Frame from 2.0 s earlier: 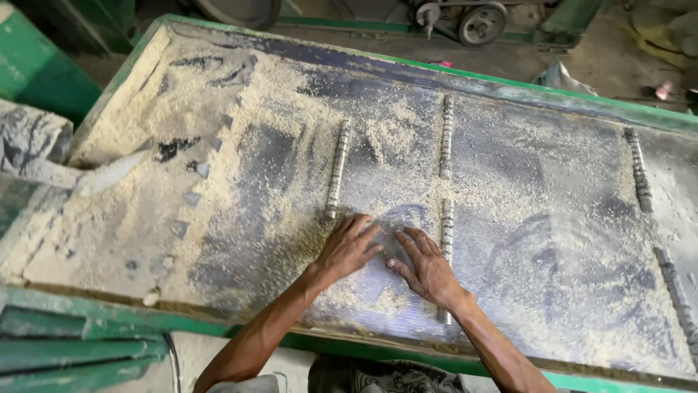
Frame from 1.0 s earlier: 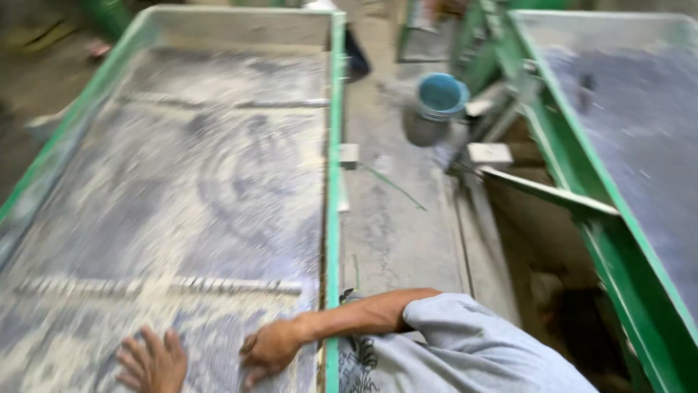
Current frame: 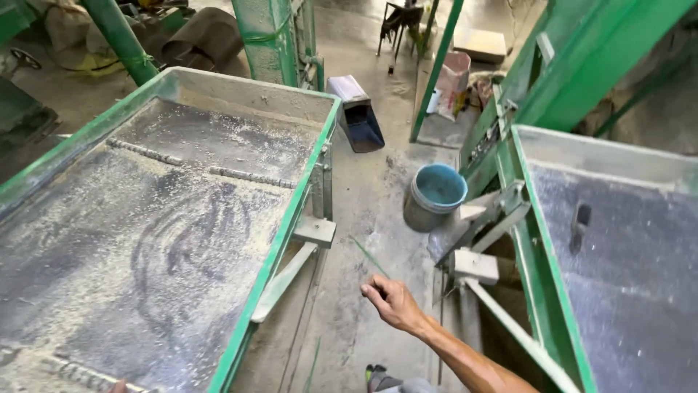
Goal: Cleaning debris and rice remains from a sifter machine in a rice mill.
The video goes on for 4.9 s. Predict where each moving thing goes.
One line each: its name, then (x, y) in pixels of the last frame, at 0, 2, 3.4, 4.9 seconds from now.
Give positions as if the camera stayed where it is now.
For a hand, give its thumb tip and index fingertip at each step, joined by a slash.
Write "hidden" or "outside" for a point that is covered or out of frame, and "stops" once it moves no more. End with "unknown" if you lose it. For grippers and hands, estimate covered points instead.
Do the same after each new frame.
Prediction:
dark wooden hand brush: (579, 228) hidden (58, 288) outside
left hand: (153, 384)/(153, 378) (353, 266)/(353, 268) outside outside

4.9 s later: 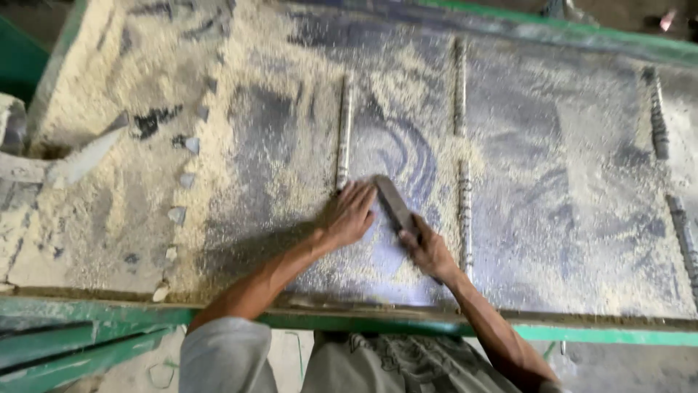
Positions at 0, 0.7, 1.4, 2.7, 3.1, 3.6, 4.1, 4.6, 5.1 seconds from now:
metal magnetic rod: (345, 133) (339, 129) (339, 118) (341, 122) (340, 121) (339, 117) (336, 128) (334, 120) (333, 121)
dark wooden hand brush: (404, 222) (396, 182) (342, 77) stops
left hand: (377, 207)/(376, 185) (348, 112)/(341, 100) (351, 61)/(342, 50) (351, 68)/(347, 68) (352, 65)/(346, 65) (343, 62)/(337, 61) (303, 70)/(292, 68) (278, 106)/(276, 99) (274, 122)/(277, 106)
right hand: (411, 223)/(423, 204) (385, 214)/(403, 193) (332, 170)/(354, 157) (325, 167)/(340, 176) (326, 166)/(343, 176) (329, 165)/(344, 175) (365, 158)/(372, 143) (382, 130)/(386, 118) (378, 132)/(388, 128)

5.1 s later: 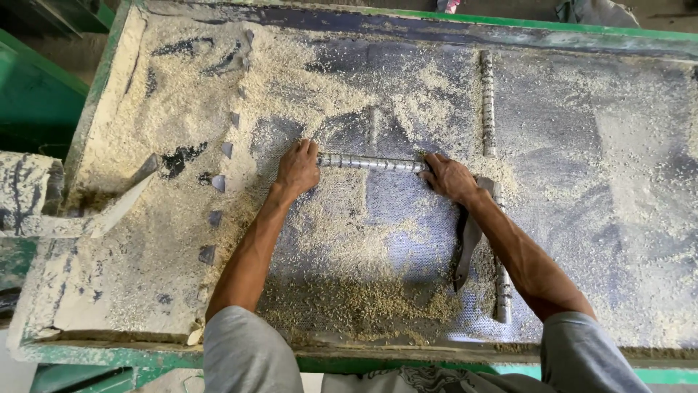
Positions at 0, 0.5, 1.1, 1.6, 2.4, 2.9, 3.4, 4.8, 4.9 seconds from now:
metal magnetic rod: (371, 163) (375, 170) (377, 181) (378, 179) (379, 187) (423, 159) (421, 163) (419, 151) (420, 158)
left hand: (309, 167)/(312, 151) (314, 191)/(315, 179) (336, 228)/(325, 223) (340, 227)/(327, 227) (356, 216)/(349, 225) (375, 203)/(364, 202) (405, 194)/(384, 182) (400, 187)/(387, 184) (399, 190)/(386, 187)
right hand: (420, 173)/(429, 166) (424, 168)/(423, 153) (423, 138)/(419, 146) (422, 136)/(421, 144) (362, 221)/(354, 241) (465, 175)/(442, 178) (440, 118)/(469, 114) (447, 115)/(453, 115) (448, 118)/(454, 118)

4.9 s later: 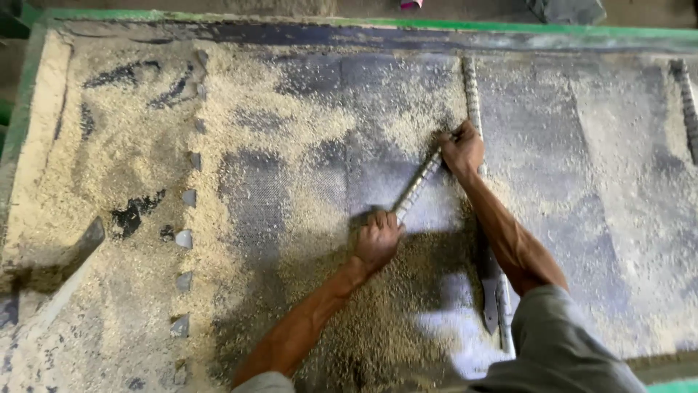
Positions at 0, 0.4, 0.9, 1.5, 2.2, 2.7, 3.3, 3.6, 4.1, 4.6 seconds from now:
metal magnetic rod: (420, 180) (416, 196) (395, 224) (400, 226) (396, 251) (382, 254) (424, 274) (457, 304) (520, 314) outside
left hand: (401, 220)/(386, 216) (387, 230)/(373, 222) (367, 256)/(349, 248) (352, 265)/(348, 254) (356, 300)/(347, 287) (344, 311)/(332, 304) (466, 349)/(443, 249) (527, 317)/(518, 288) (626, 295)/(616, 293) outside
right hand: (444, 132)/(451, 133) (446, 149)/(456, 153) (433, 177)/(442, 182) (436, 183)/(441, 184) (435, 213)/(419, 203) (421, 225)/(418, 222) (435, 306)/(425, 286) (443, 319)/(435, 297) (492, 346)/(477, 324) (608, 316)/(607, 317)

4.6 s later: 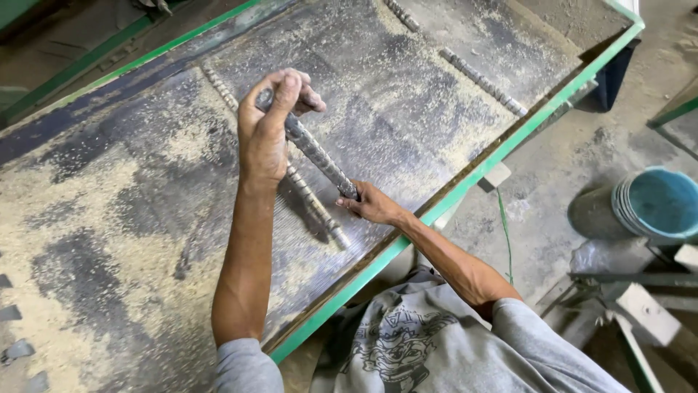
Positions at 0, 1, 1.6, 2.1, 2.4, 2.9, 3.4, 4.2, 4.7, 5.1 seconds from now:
metal magnetic rod: (311, 150) (400, 82) (453, 44) outside outside outside outside outside (540, 7) outside
left hand: (292, 80)/(302, 83) (418, 16)/(422, 36) outside outside outside outside outside outside outside outside
right hand: (338, 202)/(346, 203) (401, 130)/(395, 124) (453, 98)/(443, 101) (516, 50)/(510, 16) (517, 39)/outside (525, 10)/outside (530, 16)/(526, 7) (524, 36)/(520, 41) (504, 68)/(501, 75) (554, 14)/outside

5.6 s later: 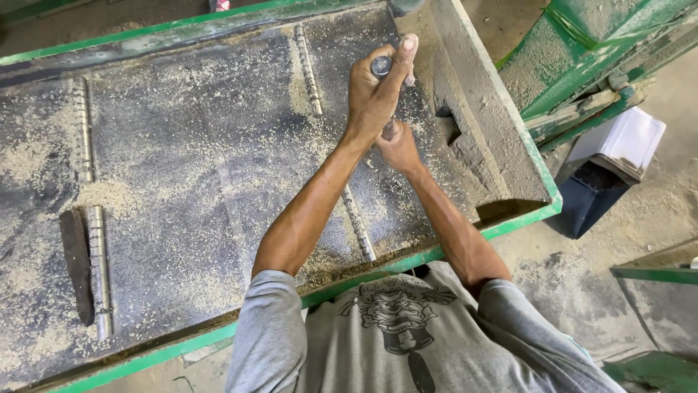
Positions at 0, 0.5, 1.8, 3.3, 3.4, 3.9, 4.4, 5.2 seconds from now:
metal magnetic rod: (385, 112) (380, 123) (413, 134) (396, 111) (390, 123) (382, 106) (389, 126) (387, 134)
left hand: (402, 55)/(404, 77) (399, 59)/(403, 81) (420, 74)/(414, 82) (413, 53)/(400, 88) (408, 50)/(397, 84) (353, 34)/(372, 70) (387, 60)/(392, 59) (369, 77)/(379, 74)
right hand: (369, 132)/(371, 132) (404, 140)/(396, 136) (406, 163)/(402, 169) (383, 156)/(385, 171) (388, 166)/(389, 179) (408, 133)/(385, 154) (416, 148)/(400, 168) (388, 177)/(408, 193)

